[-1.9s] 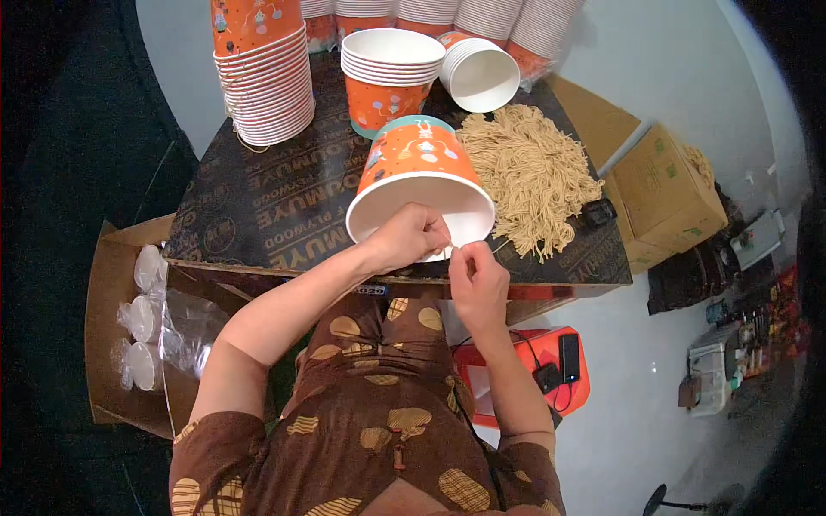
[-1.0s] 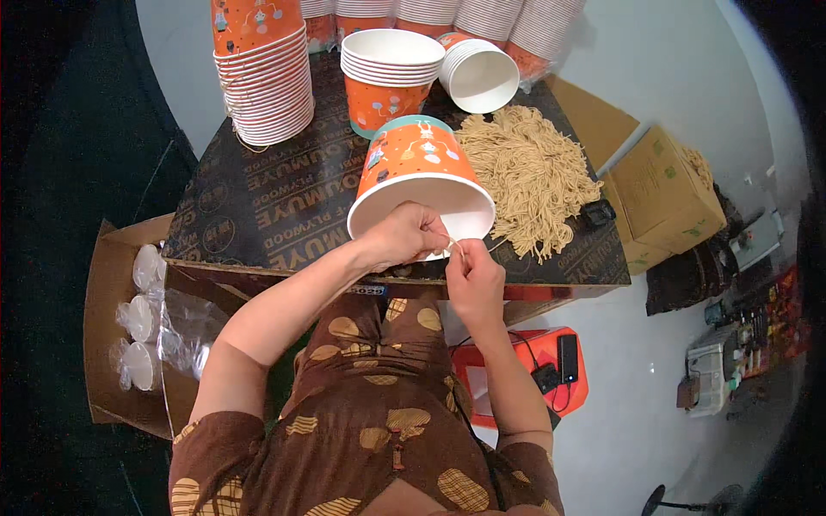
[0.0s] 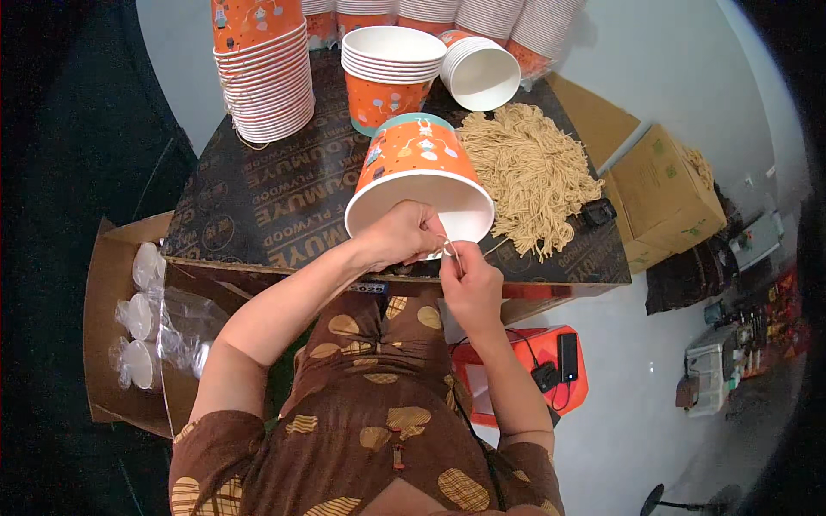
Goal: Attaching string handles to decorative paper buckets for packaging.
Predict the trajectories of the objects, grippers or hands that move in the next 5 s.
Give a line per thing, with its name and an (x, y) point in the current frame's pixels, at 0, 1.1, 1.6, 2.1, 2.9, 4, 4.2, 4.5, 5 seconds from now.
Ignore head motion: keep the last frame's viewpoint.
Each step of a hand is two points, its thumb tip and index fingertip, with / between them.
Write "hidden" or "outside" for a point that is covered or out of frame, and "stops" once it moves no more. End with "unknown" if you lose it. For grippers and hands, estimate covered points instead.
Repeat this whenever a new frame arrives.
orange patterned paper bucket: (419, 178) (424, 183) (426, 183) (434, 188) (414, 181) (436, 177) (432, 177) (423, 181) (422, 183)
tan twine string: (449, 250) (416, 293) (407, 300) (407, 298) (405, 300) (448, 277) (451, 273) (452, 258) (458, 238)
left hand: (444, 246)/(439, 247) (440, 243)/(433, 240) (442, 247)/(440, 242) (439, 250)/(439, 246) (415, 250)/(408, 253) (459, 244)/(453, 254) (453, 242)/(444, 254) (449, 241)/(440, 254) (448, 248)/(435, 259)
right hand: (447, 254)/(451, 253) (424, 301)/(428, 290) (453, 257)/(447, 241) (447, 261)/(447, 265) (453, 282)/(456, 275) (463, 275)/(465, 263) (461, 276)/(464, 266) (454, 274)/(465, 265) (482, 254)/(484, 249)

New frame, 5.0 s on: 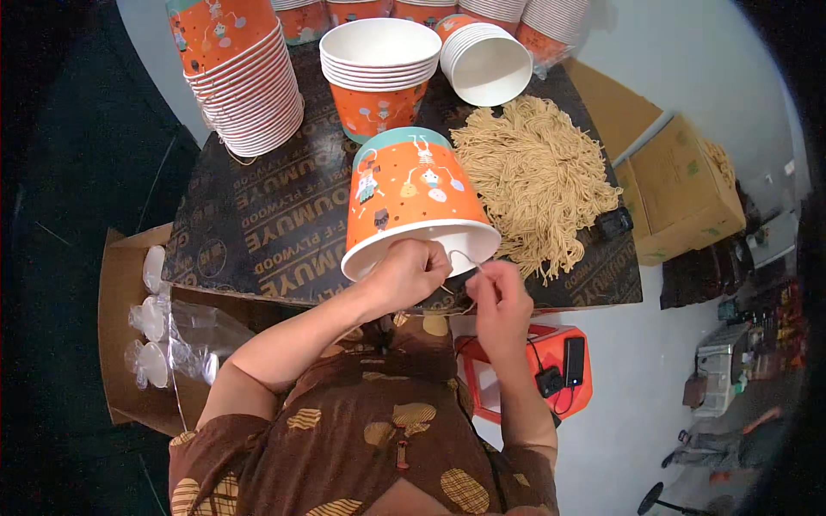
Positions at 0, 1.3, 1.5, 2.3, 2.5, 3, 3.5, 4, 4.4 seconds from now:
orange patterned paper bucket: (418, 197) (408, 202) (404, 204) (395, 204) (400, 202) (403, 203) stops
tan twine string: (457, 258) (444, 284) (444, 282) (436, 285) (438, 285) (435, 282) (419, 319) (419, 316) (427, 287)
left hand: (446, 269)/(432, 280) (436, 265)/(434, 277) (434, 266)/(433, 282) (426, 267)/(433, 270) (428, 278)/(434, 271) (423, 280)/(425, 277) (426, 287)/(424, 285) (424, 283)/(420, 288) (428, 272)/(423, 282)
right hand: (482, 277)/(484, 271) (462, 288)/(463, 284) (465, 292)/(462, 284) (443, 294)/(446, 289) (444, 295)/(447, 291) (443, 285)/(447, 279) (437, 286)/(443, 278) (431, 291)/(435, 279) (441, 285)/(441, 281)

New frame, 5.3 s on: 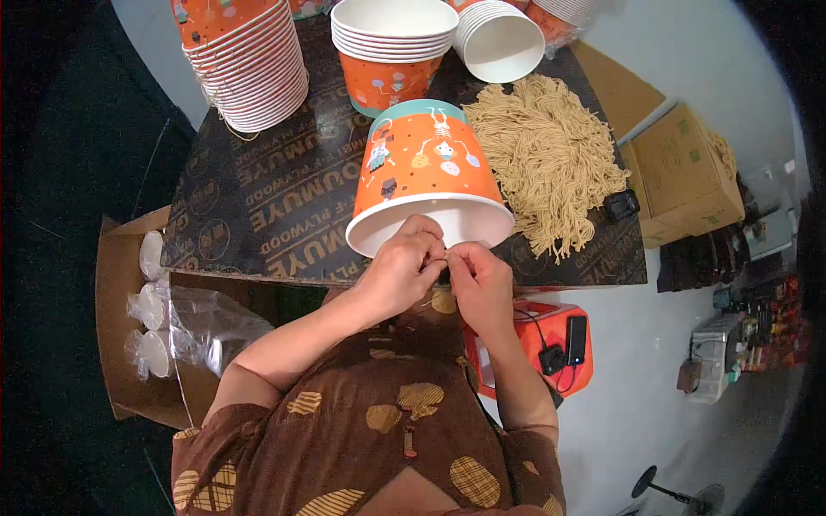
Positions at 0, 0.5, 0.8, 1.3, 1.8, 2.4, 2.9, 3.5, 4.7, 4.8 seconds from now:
orange patterned paper bucket: (427, 173) (425, 172) (425, 172) (418, 171) (418, 175) (409, 171) (406, 172) (388, 193) (401, 183) (402, 183)
tan twine string: (443, 261) (442, 259) (443, 258) (442, 273) (421, 252) (447, 254) (386, 245) (384, 283) (379, 266) (379, 267)
left hand: (438, 265)/(433, 261) (431, 265)/(429, 261) (430, 254)/(428, 254) (426, 244)/(421, 247) (477, 321)/(498, 284) (357, 205)/(365, 222) (398, 241)/(431, 264) (381, 260)/(409, 278) (393, 251)/(413, 281) (394, 251)/(414, 280)
right hand: (455, 254)/(450, 258) (454, 252)/(449, 257) (452, 258)/(453, 258) (451, 298)/(454, 293) (446, 301)/(453, 291) (449, 294)/(444, 288) (468, 292)/(462, 282) (528, 259)/(528, 240) (448, 276)/(473, 237) (448, 276)/(472, 238)

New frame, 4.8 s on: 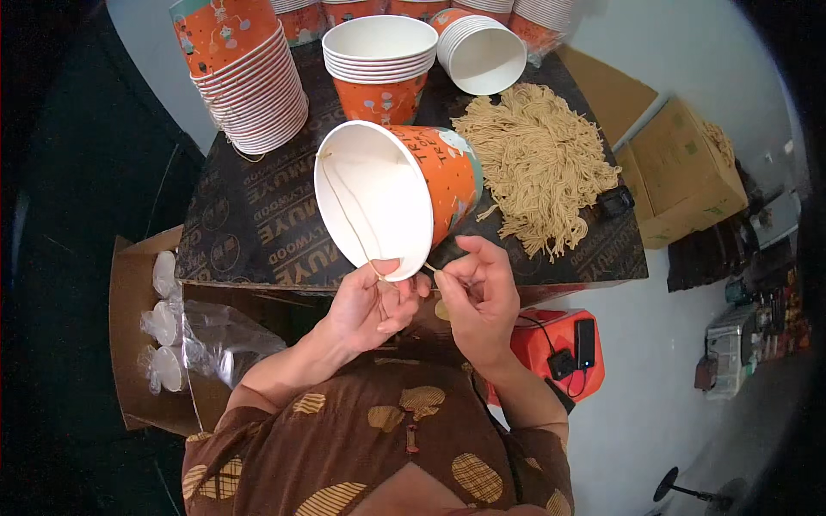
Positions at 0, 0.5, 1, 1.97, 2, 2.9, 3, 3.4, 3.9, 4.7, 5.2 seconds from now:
orange patterned paper bucket: (394, 193) (390, 198) (407, 196) (395, 197) (395, 197) (404, 201) (414, 198) (411, 194) (407, 196) (426, 194) (419, 193)
tan twine string: (376, 271) (379, 270) (393, 268) (421, 260) (421, 260) (409, 274) (417, 275) (418, 274) (416, 262) (429, 274) (422, 279)
left hand: (390, 257)/(409, 283) (395, 259)/(417, 283) (403, 258)/(414, 265) (421, 259)/(421, 258) (422, 259)/(421, 258) (424, 258)/(428, 251) (420, 262)/(423, 256) (434, 267)/(423, 273) (438, 255)/(432, 270) (444, 277)/(440, 273) (439, 273)/(434, 271)
right hand: (439, 276)/(459, 239) (442, 270)/(458, 236) (453, 250)/(459, 238) (443, 256)/(458, 236) (443, 256)/(458, 236) (448, 282)/(453, 280) (451, 278)/(454, 275) (449, 272)/(456, 272) (438, 285)/(444, 285) (453, 269)/(460, 273) (465, 283)/(469, 268)

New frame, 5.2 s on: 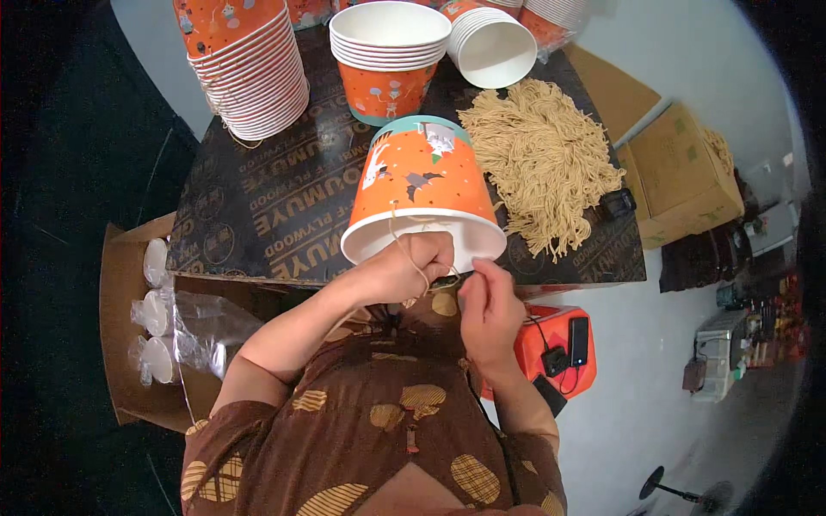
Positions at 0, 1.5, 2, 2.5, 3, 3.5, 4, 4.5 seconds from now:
tan twine string: (423, 275) (417, 275) (423, 272) (415, 274) (416, 281) (412, 283) (406, 285) (402, 291)
left hand: (442, 270)/(437, 267) (439, 271)/(435, 268) (440, 269)/(435, 267) (437, 273)/(435, 270) (432, 276)/(429, 273) (434, 276)/(446, 263) (426, 281)/(438, 262) (425, 282)/(434, 264)
right hand: (469, 281)/(473, 266) (448, 271)/(452, 262) (446, 282)/(452, 280) (445, 283)/(451, 272) (451, 277)/(462, 276) (456, 269)/(457, 275) (455, 268)/(457, 281) (453, 275)/(454, 254)

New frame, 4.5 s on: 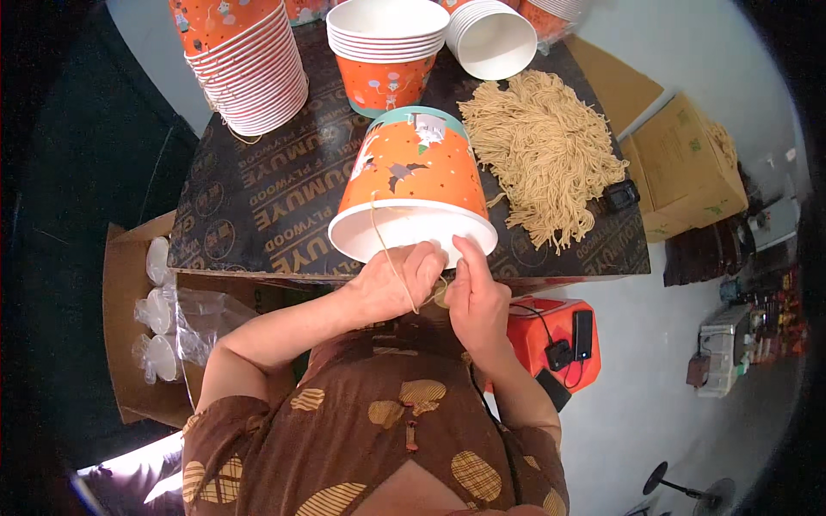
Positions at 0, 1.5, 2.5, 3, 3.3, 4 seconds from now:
tan twine string: (404, 284) (406, 277) (402, 277) (397, 280) (441, 264) (428, 264)
left hand: (427, 274)/(436, 256) (428, 247)/(423, 247) (457, 248)/(446, 267) (456, 246)/(448, 265) (459, 245)/(449, 268) (438, 247)/(426, 268)
right hand: (455, 267)/(456, 246) (442, 291)/(447, 290) (425, 299)/(441, 285) (434, 295)/(435, 290) (462, 293)/(465, 284) (440, 287)/(448, 288)

